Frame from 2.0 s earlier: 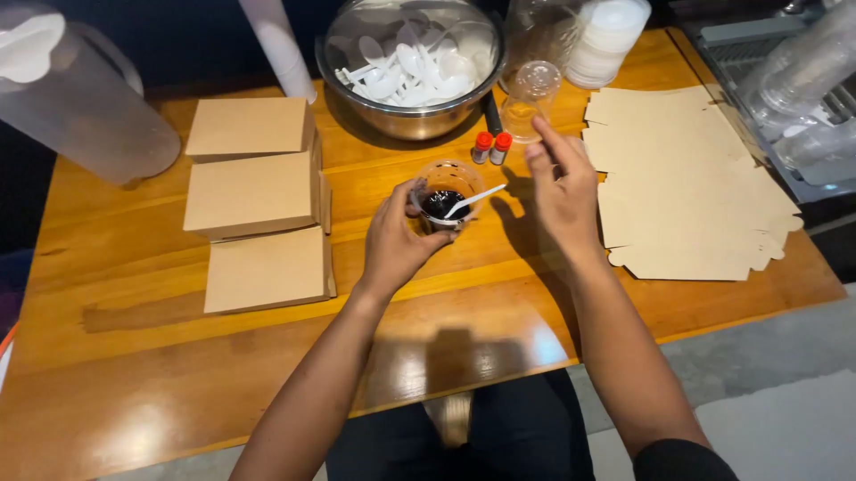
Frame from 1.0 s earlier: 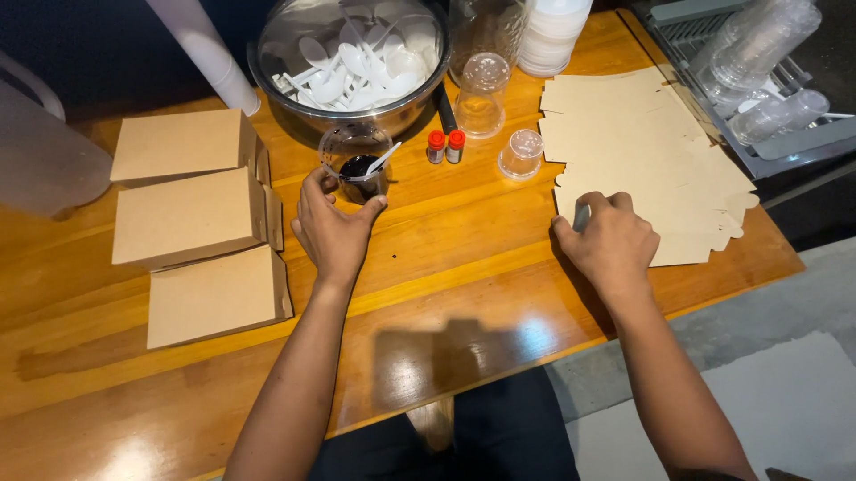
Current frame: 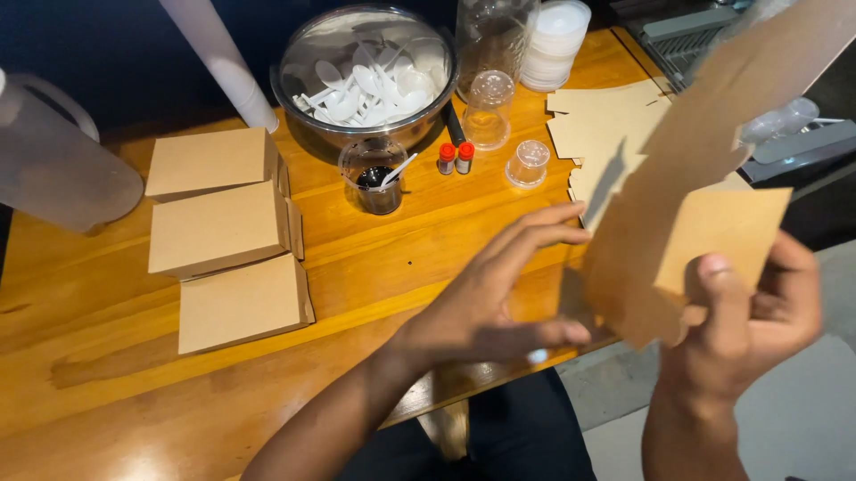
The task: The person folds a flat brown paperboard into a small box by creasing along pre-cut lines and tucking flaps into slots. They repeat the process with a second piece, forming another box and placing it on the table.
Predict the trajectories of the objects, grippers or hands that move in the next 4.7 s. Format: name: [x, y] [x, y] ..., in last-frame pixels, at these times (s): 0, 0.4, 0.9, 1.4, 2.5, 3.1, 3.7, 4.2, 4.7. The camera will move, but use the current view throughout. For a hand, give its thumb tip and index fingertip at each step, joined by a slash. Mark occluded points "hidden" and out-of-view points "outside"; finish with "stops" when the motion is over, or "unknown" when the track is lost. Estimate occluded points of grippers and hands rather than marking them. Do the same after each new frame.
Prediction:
brown paperboard box blank: [695, 180] [577, 188] [419, 227] [402, 160] [443, 175] [452, 195] [444, 202] [406, 163] [315, 161]
left hand: [584, 337]/[590, 238] [506, 262]/[540, 207] [387, 193]/[356, 154] [464, 215]/[417, 167] [402, 184]/[386, 182] [416, 199]/[400, 174] [386, 180]/[396, 175] [377, 190]/[338, 136] [384, 272]/[358, 216]
right hand: [715, 265]/[744, 238] [613, 228]/[629, 142] [481, 134]/[503, 142] [467, 154]/[461, 119] [506, 144]/[522, 133] [519, 161]/[533, 141] [511, 161]/[526, 148] [518, 135]/[530, 131] [410, 269]/[439, 229]

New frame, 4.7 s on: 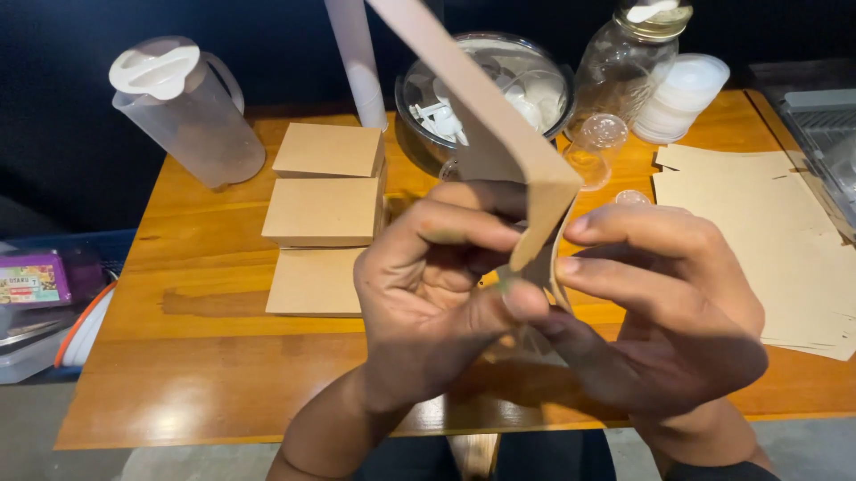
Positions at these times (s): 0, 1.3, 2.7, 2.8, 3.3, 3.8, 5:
brown paperboard box blank: [528, 200] [607, 277] [615, 262] [600, 251] [583, 242] [566, 231] [545, 213]
left hand: [533, 301]/[509, 243] [596, 291]/[599, 263] [604, 288]/[598, 263] [590, 266]/[586, 241] [577, 243]/[562, 204] [565, 234]/[551, 191] [525, 217]/[504, 183]
right hand: [529, 298]/[567, 269] [651, 288]/[714, 210] [637, 250]/[754, 245] [640, 222]/[726, 236] [604, 198]/[703, 166] [590, 200]/[693, 177] [581, 323]/[560, 292]

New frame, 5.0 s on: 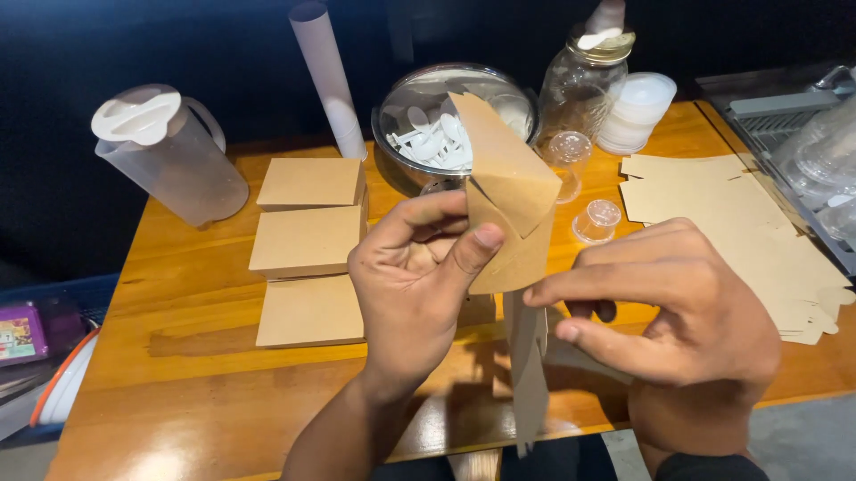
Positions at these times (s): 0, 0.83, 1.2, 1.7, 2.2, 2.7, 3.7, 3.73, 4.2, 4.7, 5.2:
brown paperboard box blank: [512, 227] [478, 190] [472, 179] [475, 178] [467, 165] [473, 165] [464, 173] [458, 166] [423, 143] [447, 147] [461, 166]
left hand: [494, 232]/[473, 202] [493, 226]/[480, 200] [507, 234]/[490, 198] [503, 222]/[484, 175] [489, 222]/[479, 191] [497, 223]/[484, 183] [488, 224]/[463, 198] [491, 226]/[464, 200] [490, 224]/[467, 185] [477, 213]/[452, 179] [471, 213]/[481, 225]
right hand: [553, 326]/[532, 299] [542, 211]/[570, 223] [540, 207]/[567, 217] [529, 205]/[556, 207] [534, 211]/[560, 215] [528, 213]/[556, 217] [515, 235]/[587, 154] [517, 234]/[581, 162] [517, 228]/[540, 198] [511, 213]/[549, 174] [509, 227]/[535, 224]

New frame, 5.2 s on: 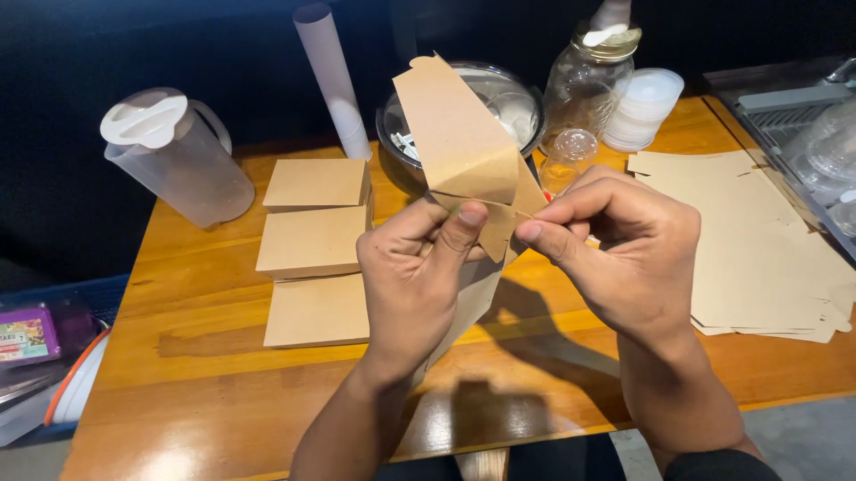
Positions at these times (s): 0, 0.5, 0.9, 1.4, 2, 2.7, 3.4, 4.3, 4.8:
brown paperboard box blank: [468, 167] [453, 137] [437, 144] [445, 162] [456, 155] [488, 164] [497, 167] [605, 159] [533, 336]
left hand: [478, 214]/[488, 226] [492, 224]/[494, 204] [503, 236]/[495, 202] [520, 226]/[505, 190] [496, 221]/[497, 210] [530, 233]/[525, 220] [531, 273]/[530, 255] [431, 200]/[428, 119] [530, 295]/[535, 224]
right hand: [517, 227]/[542, 224] [537, 230]/[556, 160] [546, 230]/[553, 176] [554, 220]/[552, 188] [520, 215]/[566, 168] [550, 225]/[577, 228] [622, 265]/[607, 159] [777, 206]/[803, 164] [621, 305]/[581, 319]

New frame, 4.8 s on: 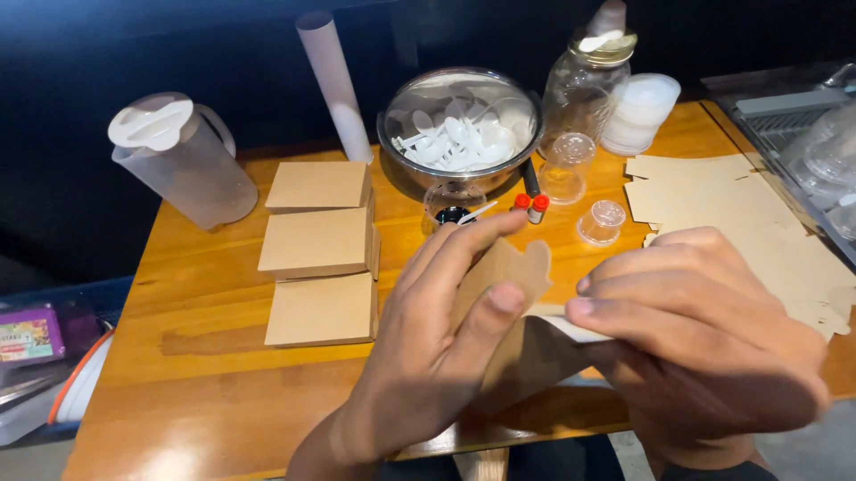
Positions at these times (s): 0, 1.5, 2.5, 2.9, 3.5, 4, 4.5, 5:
brown paperboard box blank: [522, 327] [542, 310] [560, 147] [524, 124] [429, 149] [439, 153] [430, 157] [452, 160]
left hand: [514, 284]/[523, 220] [525, 255]/[517, 245] [567, 350]/[555, 328] [511, 264]/[515, 242] [504, 235]/[497, 209] [493, 226]/[487, 214] [496, 235]/[490, 201] [493, 226]/[492, 217]
right hand: [607, 298]/[569, 312] [607, 238]/[598, 242] [590, 327]/[614, 289] [559, 276]/[582, 263] [533, 233]/[561, 216] [536, 217]/[553, 216] [535, 207]/[556, 208] [518, 218]/[539, 217]

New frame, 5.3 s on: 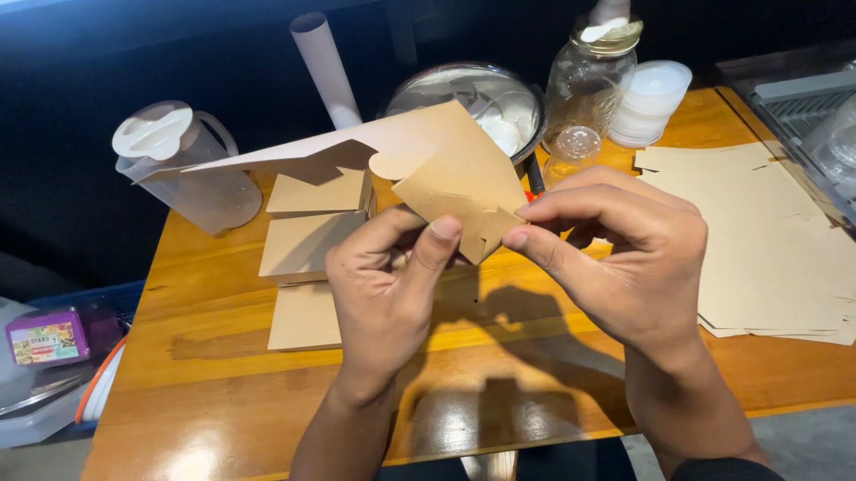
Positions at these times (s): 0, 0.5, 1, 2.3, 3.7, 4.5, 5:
brown paperboard box blank: [435, 167] [447, 159] [440, 158] [475, 188] [477, 142] [414, 223] [386, 226]
left hand: [454, 225]/[458, 234] [467, 231]/[460, 241] [479, 235]/[469, 220] [497, 244]/[492, 232] [530, 269]/[536, 257] [463, 240]/[470, 253] [445, 224]/[489, 218]
right hand: [505, 224]/[527, 224] [499, 235]/[521, 243] [495, 231]/[515, 234] [529, 241]/[547, 224] [566, 193]/[559, 191] [488, 235]/[475, 217] [491, 217]/[507, 188]

